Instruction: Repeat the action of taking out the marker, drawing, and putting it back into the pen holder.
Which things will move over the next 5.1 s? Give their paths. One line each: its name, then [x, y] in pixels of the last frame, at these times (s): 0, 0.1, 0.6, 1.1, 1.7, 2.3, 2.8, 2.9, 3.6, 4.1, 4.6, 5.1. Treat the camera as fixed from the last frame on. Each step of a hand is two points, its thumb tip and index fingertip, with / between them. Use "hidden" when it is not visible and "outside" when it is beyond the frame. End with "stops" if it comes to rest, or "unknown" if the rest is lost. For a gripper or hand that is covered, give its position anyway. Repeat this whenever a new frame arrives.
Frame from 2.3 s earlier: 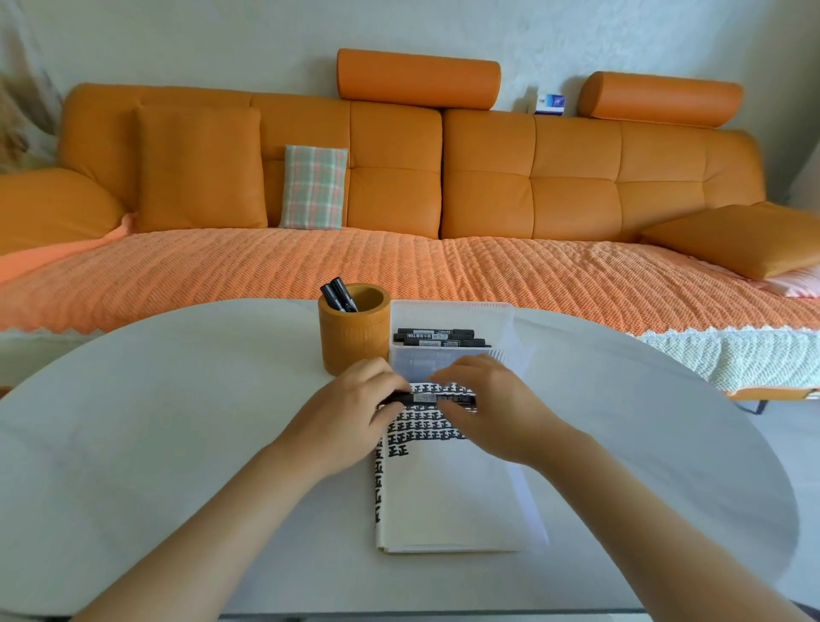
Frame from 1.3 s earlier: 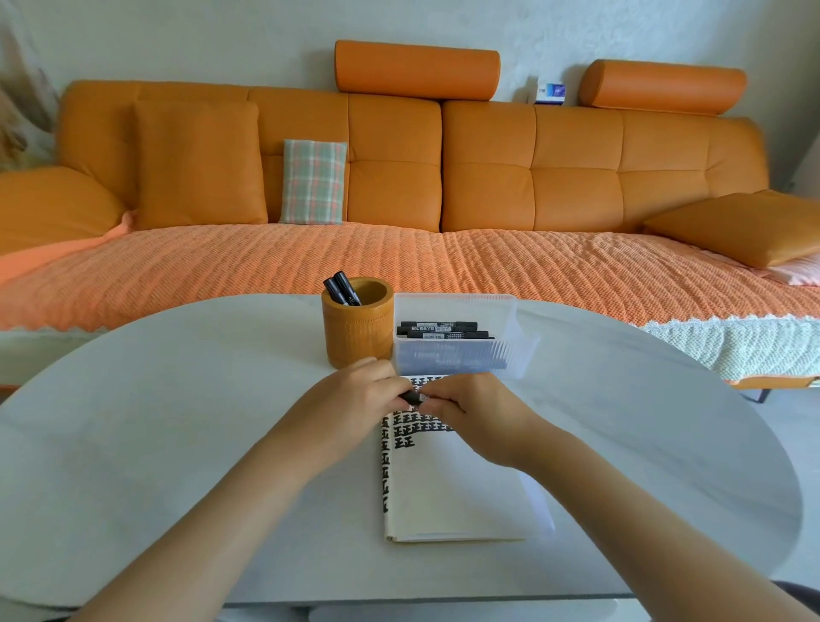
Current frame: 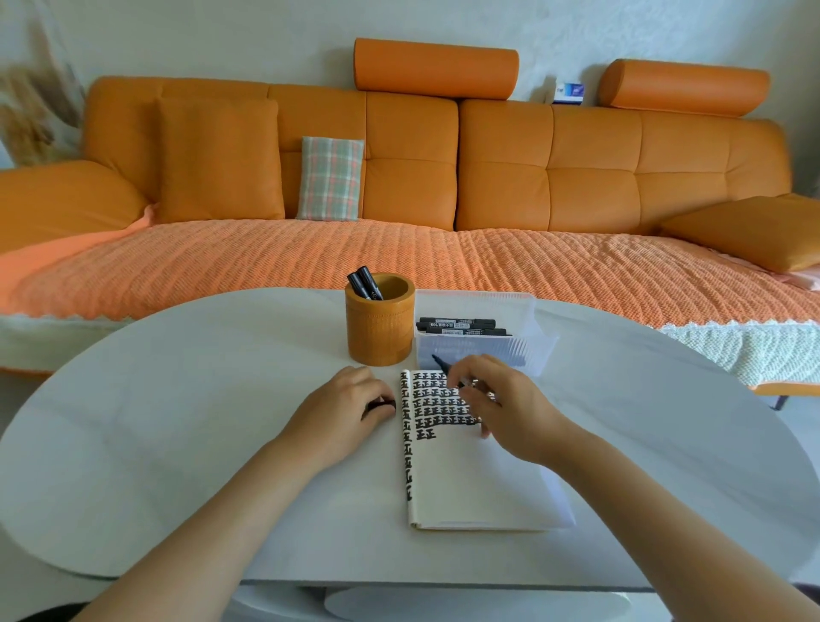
black marker: [464, 378] [462, 376] [491, 402] [492, 419] [490, 424] [492, 424] [493, 427] [495, 421] [470, 395] [454, 385] [441, 397] [434, 390]
black marker cap: [381, 405] [380, 407] [376, 407] [376, 407] [376, 407] [376, 407] [376, 407] [376, 407] [383, 406] [398, 385] [405, 395] [417, 388]
left hand: [395, 404]/[394, 400] [394, 398]/[394, 393] [430, 473]/[440, 450] [430, 472]/[440, 450] [431, 470]/[441, 452] [430, 469]/[440, 452] [431, 470]/[441, 451] [430, 469]/[442, 451] [388, 407]/[391, 395] [396, 390]/[406, 376] [408, 396]/[418, 390] [409, 391]/[420, 381]
right hand: [469, 383]/[447, 381] [476, 384]/[446, 388] [462, 404]/[454, 393] [449, 427]/[467, 429] [449, 429]/[467, 430] [450, 431]/[465, 432] [451, 438]/[466, 436] [452, 429]/[466, 430] [480, 378]/[442, 366] [463, 386]/[453, 376] [444, 415]/[439, 389] [438, 392]/[438, 402]

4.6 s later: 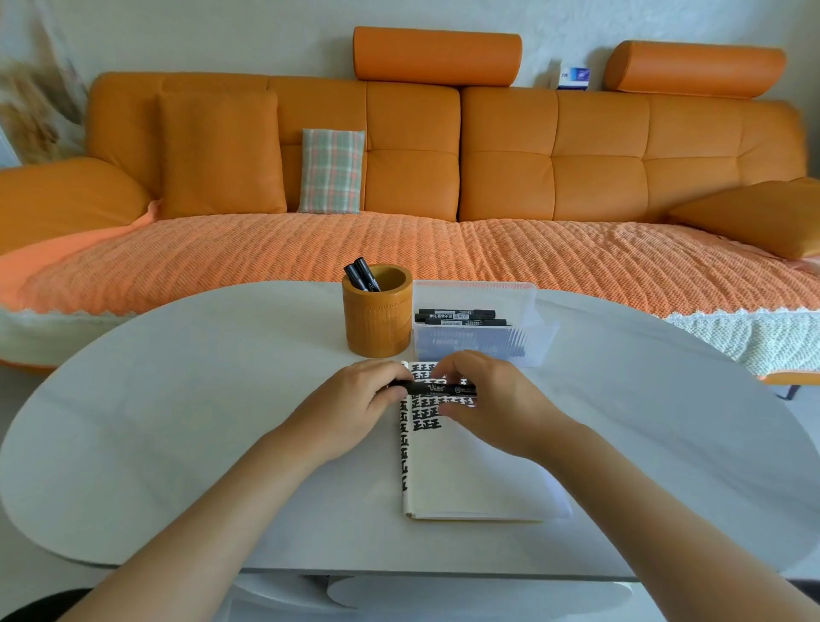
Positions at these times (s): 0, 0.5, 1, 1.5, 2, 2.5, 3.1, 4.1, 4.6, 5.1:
black marker: [437, 389] [430, 381] [433, 352] [396, 232] [376, 273] stops
black marker: hidden hidden hidden [442, 312] [442, 312] [435, 313] [445, 285] [449, 368] [447, 375] [436, 380]
black marker cap: [401, 386] [412, 380] [416, 343] hidden hidden hidden hidden hidden hidden hidden
left hand: [405, 387]/[414, 381] [404, 382]/[416, 373] [399, 338]/[396, 316] [373, 306]/[357, 275] [376, 308]/[345, 277] [376, 307]/[355, 277] [374, 308]/[373, 288] [432, 378]/[435, 353] [430, 374]/[439, 371] [418, 381]/[424, 377]
right hand: [440, 406]/[435, 380] [433, 383]/[434, 393] [439, 357]/[430, 359] [396, 228]/[393, 216] [386, 274]/[378, 268] [449, 317]/[443, 318] [452, 294]/[448, 282] [453, 368]/[444, 363] [454, 374]/[458, 378] [441, 379]/[446, 389]

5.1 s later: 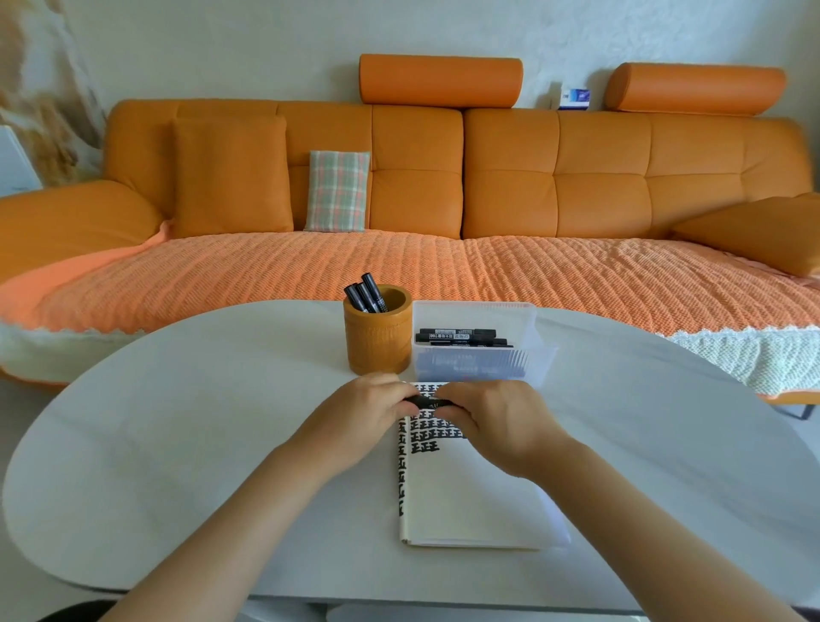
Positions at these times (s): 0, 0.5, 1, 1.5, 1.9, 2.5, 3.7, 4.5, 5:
black marker: [433, 403] [455, 388] [484, 401] [491, 425] [490, 434] [489, 441] [504, 417] [459, 393] [447, 405]
black marker cap: [416, 401] [374, 415] [394, 421] [369, 420] [369, 420] [369, 420] [369, 420] [380, 405] [397, 403]
left hand: [416, 403]/[422, 399] [387, 413]/[388, 400] [411, 426]/[410, 419] [432, 490]/[443, 464] [432, 489]/[443, 464] [432, 488]/[443, 465] [432, 489]/[443, 463] [385, 407]/[389, 396] [402, 411]/[409, 395]
right hand: [438, 402]/[444, 411] [471, 392]/[443, 366] [462, 414]/[452, 399] [456, 429]/[468, 432] [455, 439]/[472, 439] [456, 445]/[471, 444] [463, 421]/[477, 424] [465, 402]/[455, 385] [455, 409]/[441, 396]

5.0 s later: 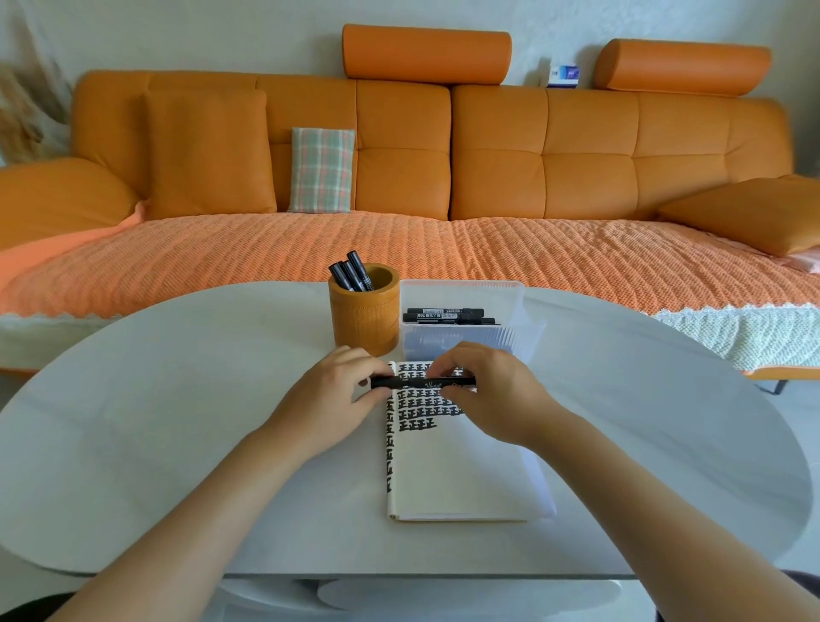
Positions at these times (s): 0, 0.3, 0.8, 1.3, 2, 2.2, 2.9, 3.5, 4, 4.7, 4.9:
black marker: [434, 382] [429, 387] [421, 390] [427, 336] [362, 265] [358, 272] stops
black marker: hidden hidden hidden [440, 314] [440, 314] [440, 314] [427, 314] [438, 307] [439, 372] [430, 381] [429, 382]
black marker cap: [384, 381] [393, 385] [404, 389] [411, 327] hidden hidden hidden hidden hidden hidden hidden
black marker cap: hidden hidden hidden hidden hidden hidden hidden [409, 306] [403, 373] [416, 380] [418, 383]
left hand: [390, 390]/[396, 374] [396, 387]/[404, 380] [402, 393]/[404, 391] [385, 373]/[390, 355] [378, 382]/[382, 361] [378, 380]/[382, 359] [379, 375]/[383, 359] [378, 356]/[382, 341] [408, 377]/[412, 364] [415, 382]/[419, 382] [417, 380]/[429, 384]
right hand: [443, 386]/[428, 374] [434, 403]/[424, 380] [422, 389]/[440, 407] [439, 344]/[428, 338] [365, 279]/[364, 274] [369, 278]/[363, 265] [438, 313]/[432, 315] [448, 316]/[437, 306] [446, 383]/[444, 371] [431, 384]/[434, 387] [435, 382]/[437, 384]

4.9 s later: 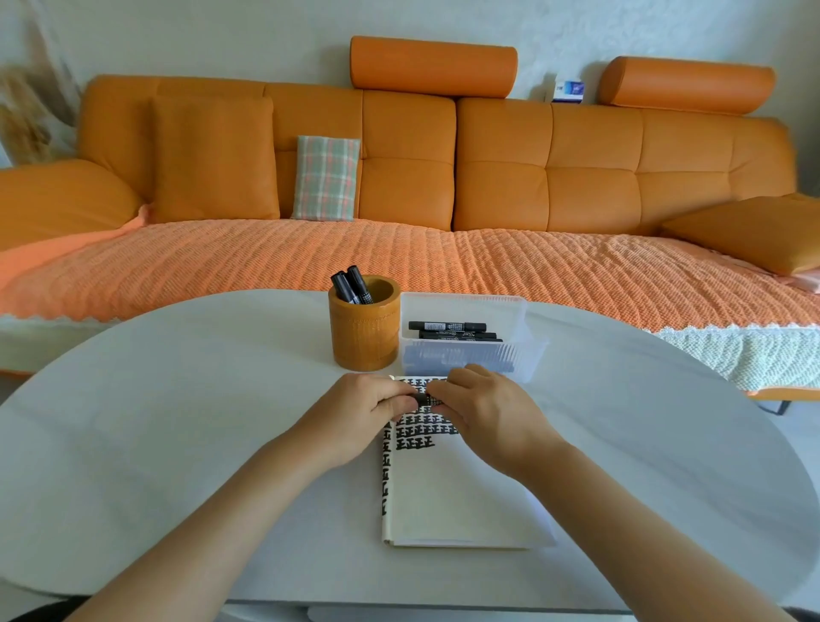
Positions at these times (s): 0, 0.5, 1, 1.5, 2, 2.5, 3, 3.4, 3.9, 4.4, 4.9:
black marker: [428, 400] [426, 400] [460, 378] [469, 368] [488, 409] [492, 428] [490, 438] [492, 438] [490, 441] [501, 427] [483, 391]
black marker cap: [416, 400] [415, 400] [382, 393] [408, 400] [409, 409] stops
left hand: [416, 398]/[429, 402] [412, 392]/[402, 417] [392, 396]/[399, 378] [424, 403]/[425, 390] [433, 468]/[438, 457] [432, 487]/[440, 468] [432, 487]/[439, 468] [432, 487]/[440, 469] [433, 486]/[439, 468] [433, 487]/[439, 467] [410, 400]/[412, 382]
right hand: [435, 400]/[437, 402] [433, 403]/[434, 401] [468, 380]/[461, 399] [475, 384]/[459, 387] [456, 405]/[457, 401] [450, 434]/[467, 435] [451, 442]/[467, 442] [450, 445]/[468, 446] [447, 445]/[462, 448] [456, 436]/[473, 438] [488, 378]/[454, 356]

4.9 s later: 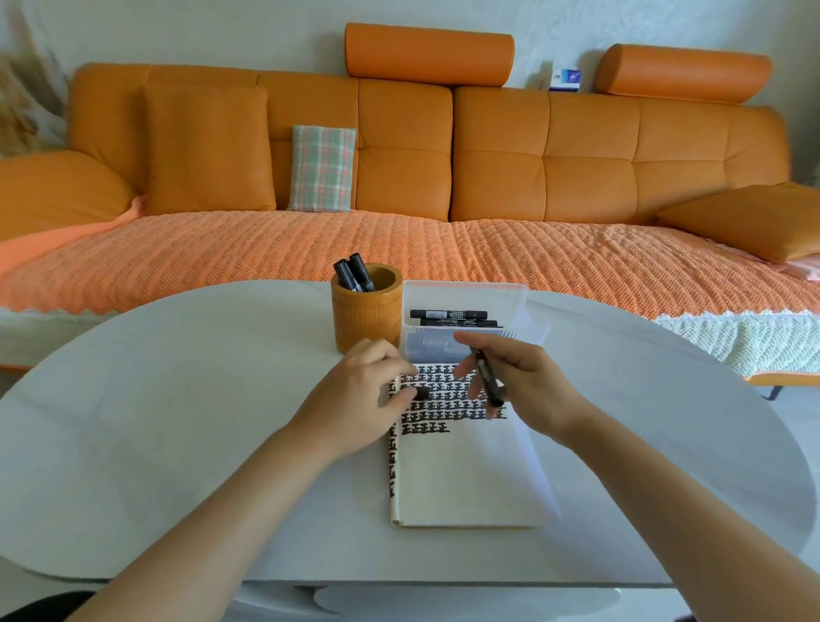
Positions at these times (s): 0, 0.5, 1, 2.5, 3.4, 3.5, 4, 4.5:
black marker: [487, 376] [473, 369] [456, 380] [407, 244] hidden hidden hidden hidden
black marker: [448, 314] [448, 314] [448, 314] [448, 314] [448, 314] [448, 314] [444, 307] [467, 313]
black marker cap: [418, 394] [409, 376] [417, 379] hidden hidden hidden hidden hidden
left hand: [415, 385]/[416, 368] [415, 378]/[421, 365] [423, 383]/[430, 371] [358, 267]/[341, 229] [376, 253]/[380, 252] [376, 252]/[384, 242] [394, 268]/[388, 245] [438, 294]/[443, 263]
right hand: [491, 363]/[458, 342] [480, 372]/[467, 358] [472, 383]/[458, 371] [411, 234]/[410, 229] [452, 298]/[433, 302] [456, 305]/[436, 304] [438, 302]/[437, 298] [475, 315]/[476, 309]

